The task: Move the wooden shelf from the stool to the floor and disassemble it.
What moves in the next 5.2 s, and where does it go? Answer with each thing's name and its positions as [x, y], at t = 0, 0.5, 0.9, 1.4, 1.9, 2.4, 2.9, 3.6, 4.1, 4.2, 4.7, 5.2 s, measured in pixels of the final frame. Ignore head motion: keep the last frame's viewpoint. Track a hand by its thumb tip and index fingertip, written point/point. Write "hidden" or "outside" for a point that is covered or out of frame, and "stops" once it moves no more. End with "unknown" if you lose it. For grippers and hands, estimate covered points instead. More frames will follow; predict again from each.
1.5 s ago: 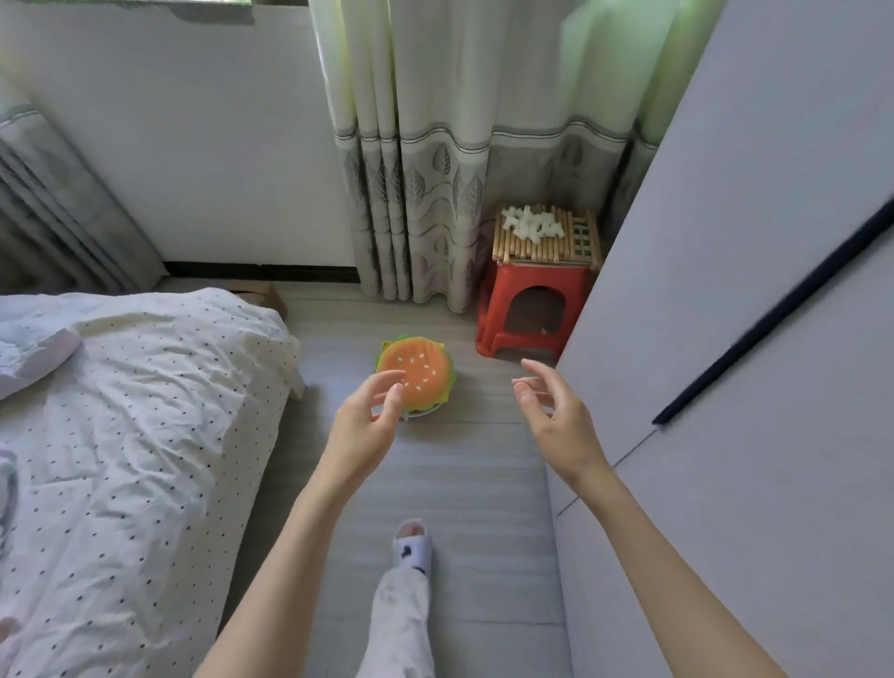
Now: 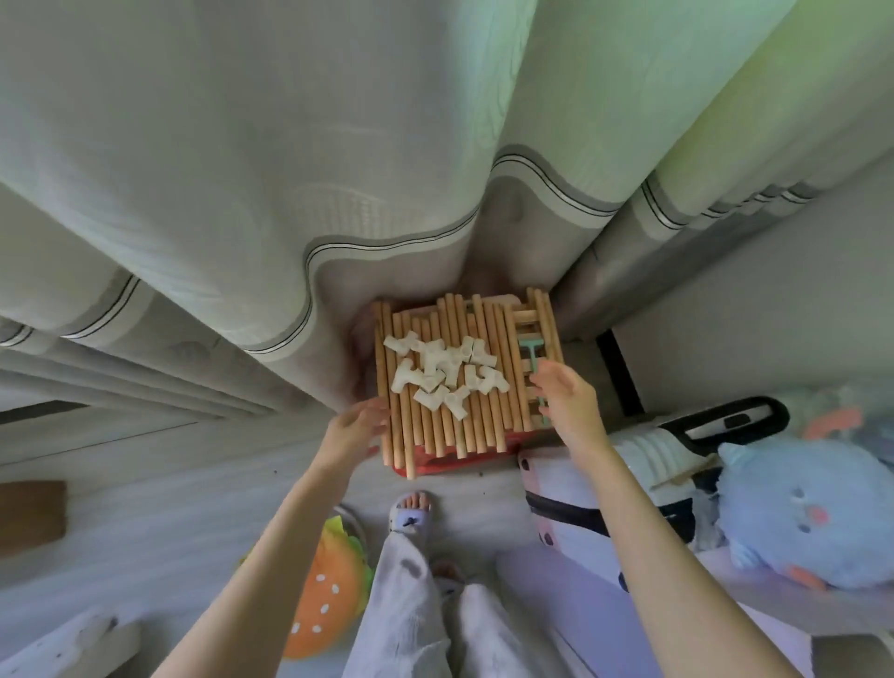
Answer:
slatted wooden shelf panels: [472, 377] [472, 377] [474, 373] [470, 384] [445, 440] [392, 573] outside outside outside outside outside outside
large bunch of white plastic connectors: [444, 368] [444, 368] [441, 371] [435, 382] [398, 426] [342, 539] outside outside outside outside outside outside
small teal mallet: [534, 366] [534, 366] [533, 368] [531, 379] [524, 448] [494, 636] outside outside outside outside outside outside
bundle of wooden dowels: [450, 384] [450, 384] [448, 376] [442, 388] [410, 438] [348, 567] outside outside outside outside outside outside
left hand: [374, 408]/[387, 401] [378, 362]/[384, 365] [371, 360]/[391, 363] [375, 366]/[388, 375] [310, 395]/[338, 408] [247, 480]/[268, 505] [208, 677]/outside outside outside outside outside outside
right hand: [536, 367]/[523, 365] [580, 337]/[567, 355] [564, 345]/[540, 362] [556, 361]/[539, 371] [557, 426]/[535, 432] [547, 597]/[516, 592] outside outside outside outside outside outside

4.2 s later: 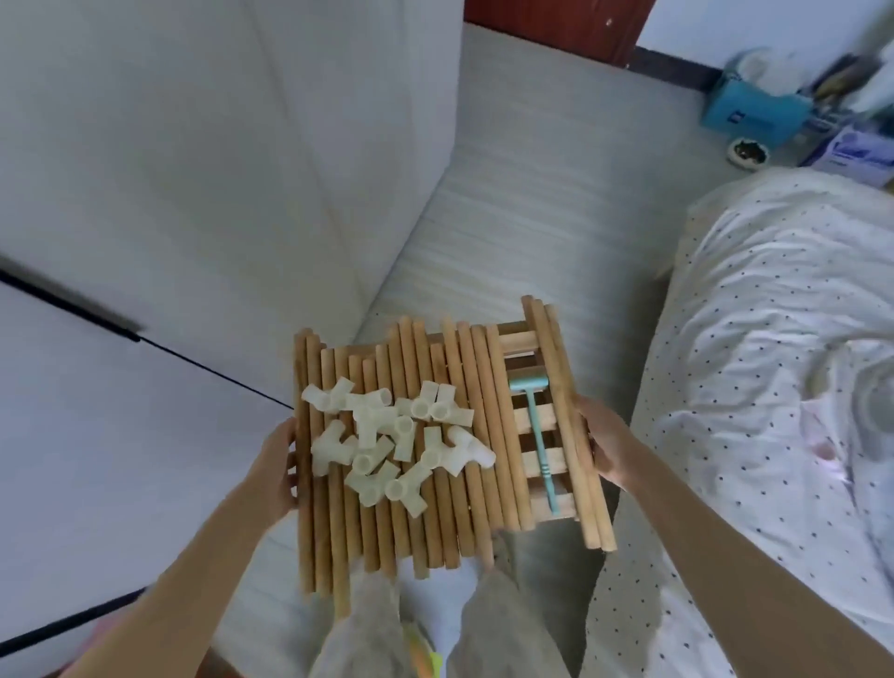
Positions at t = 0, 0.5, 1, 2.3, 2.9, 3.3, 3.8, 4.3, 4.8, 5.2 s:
large bunch of white plastic connectors: [394, 433] [413, 434] [441, 445] [449, 442] [451, 439] [439, 426] [363, 399] [363, 388] stops
small teal mallet: [538, 429] [501, 468] stops
bundle of wooden dowels: [412, 454] [421, 445] [444, 455] [451, 452] stops
left hand: [306, 426]/[325, 437] [364, 401]/[374, 415] [412, 424]/[417, 432] [436, 453]/[454, 429] [441, 451]/[447, 440] [432, 439]/[432, 425] [362, 404]/[357, 395] [382, 418]/[383, 407] [441, 475]/[450, 448] [447, 461]/[452, 455]
right hand: [546, 393]/[540, 412] [530, 455]/[514, 460] [517, 461]/[504, 468] [452, 465]/[462, 432] [455, 455]/[461, 434] [437, 438]/[444, 417] [370, 405]/[370, 391] [418, 425]/[415, 420] [446, 481]/[456, 454] [453, 463]/[455, 449]

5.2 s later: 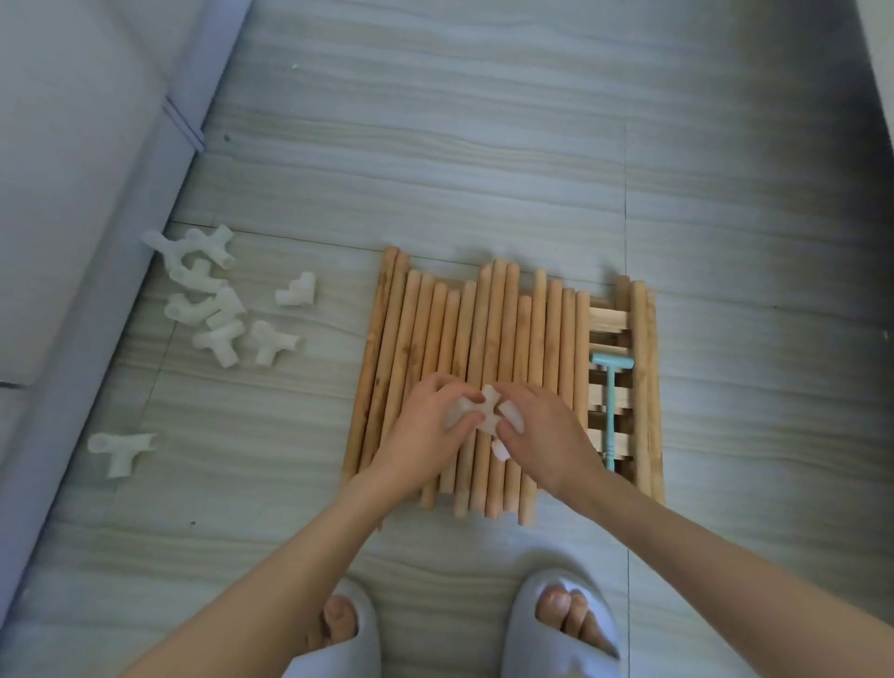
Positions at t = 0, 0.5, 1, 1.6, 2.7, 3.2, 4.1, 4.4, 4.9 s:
large bunch of white plastic connectors: [217, 294] [217, 294] [217, 294] [212, 302] [217, 272] stops
small handful of white plastic connectors: [486, 417] [304, 389] [242, 362] [248, 359] hidden hidden hidden hidden hidden
small teal mallet: [610, 403] [610, 403] [610, 403] [610, 403] [610, 403] [613, 380] [207, 392] [195, 339] [199, 344]
left hand: [478, 411]/[483, 391] [281, 393]/[283, 387] [171, 415]/[155, 390] [202, 387]/[171, 368] [447, 422]/[440, 366] [460, 439]/[456, 381] [199, 375]/[191, 380] [186, 342]/[193, 324] [318, 390]/[334, 369]
right hand: [494, 412]/[488, 376] [297, 364]/[302, 351] [284, 338]/[301, 326] [278, 334]/[276, 325] [529, 379]/[522, 385] [611, 416]/[610, 418] [433, 410]/[427, 363] [437, 413]/[428, 362] [560, 392]/[569, 355]

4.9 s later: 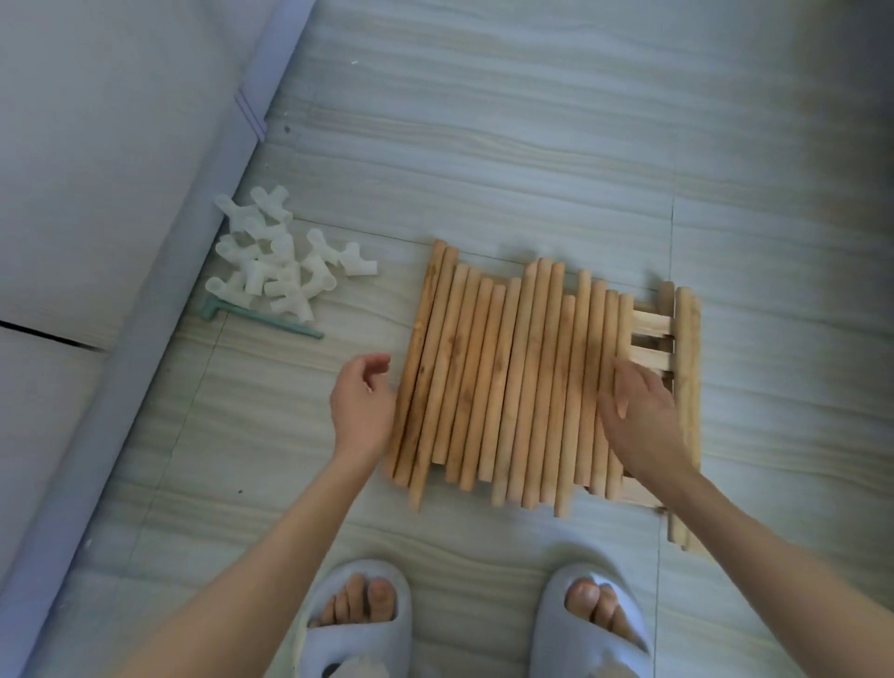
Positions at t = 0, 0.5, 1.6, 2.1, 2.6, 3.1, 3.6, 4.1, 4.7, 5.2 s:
bundle of wooden dowels: [517, 383] [530, 383] [534, 386] [501, 394] [363, 395] [144, 393] [203, 368] [186, 387] [146, 382] [145, 374]
left hand: [368, 373]/[383, 354] [476, 392]/[471, 355] [541, 360]/[505, 342] [506, 371]/[499, 374] [339, 379]/[363, 365] [169, 426]/[180, 378] [188, 402]/[187, 357] [158, 422]/[128, 374] [95, 388]/[55, 369] [96, 375]/[65, 342]
right hand: [603, 391]/[613, 356] [623, 388]/[637, 377] [552, 366]/[553, 371] [495, 383]/[490, 382] [345, 403]/[348, 378] [171, 443]/[163, 386] [206, 447]/[209, 395] [199, 442]/[178, 409] [170, 431]/[147, 403] [162, 416]/[157, 398]

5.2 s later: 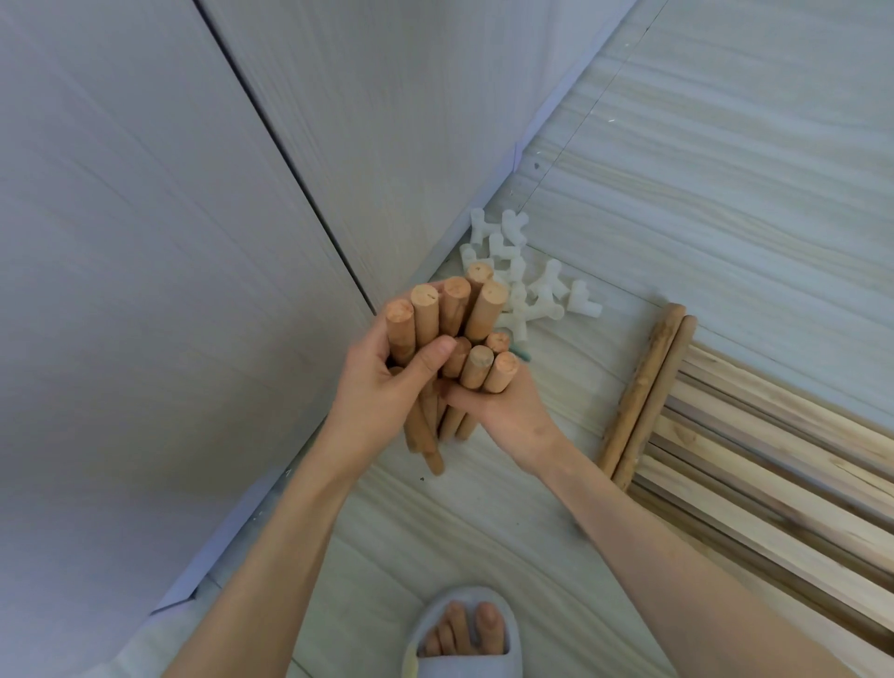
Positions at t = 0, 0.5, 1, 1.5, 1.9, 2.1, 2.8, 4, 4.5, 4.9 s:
bundle of wooden dowels: [450, 350] [450, 343] [467, 353] [460, 405] [473, 416] [474, 414] [466, 383] [471, 419] [440, 420] [448, 421]
handful of longer wooden dowels: hidden hidden hidden hidden hidden hidden [458, 346] [620, 325] [642, 339] [644, 373]
left hand: [450, 341]/[451, 307] [475, 330]/[461, 280] [502, 336]/[507, 298] [544, 364]/[538, 351] [551, 387]/[539, 373] [553, 389]/[538, 376] [520, 309]/[524, 290] [595, 302]/[581, 287] [434, 451]/[428, 438] [478, 395]/[471, 351]
right hand: [440, 390]/[440, 372] [436, 394]/[431, 341] [438, 396]/[439, 357] [447, 404]/[451, 373] [456, 404]/[457, 393] [458, 406]/[456, 399] [489, 388]/[486, 376] [566, 359]/[600, 345] [576, 360]/[609, 353] [593, 370]/[603, 367]

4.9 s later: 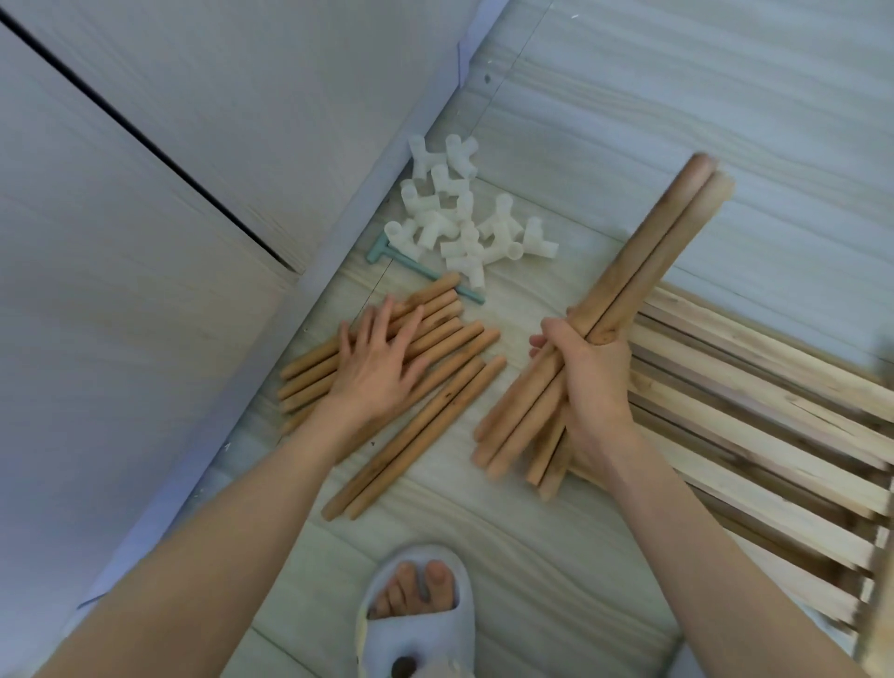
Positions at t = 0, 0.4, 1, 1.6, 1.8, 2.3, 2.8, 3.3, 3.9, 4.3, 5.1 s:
bundle of wooden dowels: [391, 384] [383, 395] [352, 393] [358, 391] [357, 393] [346, 391] stops
handful of longer wooden dowels: [594, 324] [503, 411] [462, 408] [469, 409] [489, 409] [441, 414] [444, 400] [442, 405] [442, 405] [442, 405] hidden
single wooden dowel: [562, 464] [562, 464] [562, 464] [562, 464] [562, 464] [562, 464] [602, 376] [587, 366] [474, 417] [469, 425] hidden
left hand: [426, 353]/[417, 305] [430, 433]/[413, 370] [385, 410]/[363, 360] [407, 396]/[389, 401] [406, 440]/[386, 446] [389, 421]/[404, 373] [457, 445]/[437, 389] [447, 437]/[437, 384] [439, 458]/[440, 401] [432, 453]/[447, 396] outside
right hand: [539, 323]/[552, 318] [477, 404]/[476, 397] [434, 394]/[441, 389] [441, 395]/[437, 389] [462, 401]/[466, 395] [430, 404]/[435, 389] [555, 355]/[543, 364] [563, 372]/[558, 393] [486, 420]/[484, 414] [515, 435]/[504, 438] outside

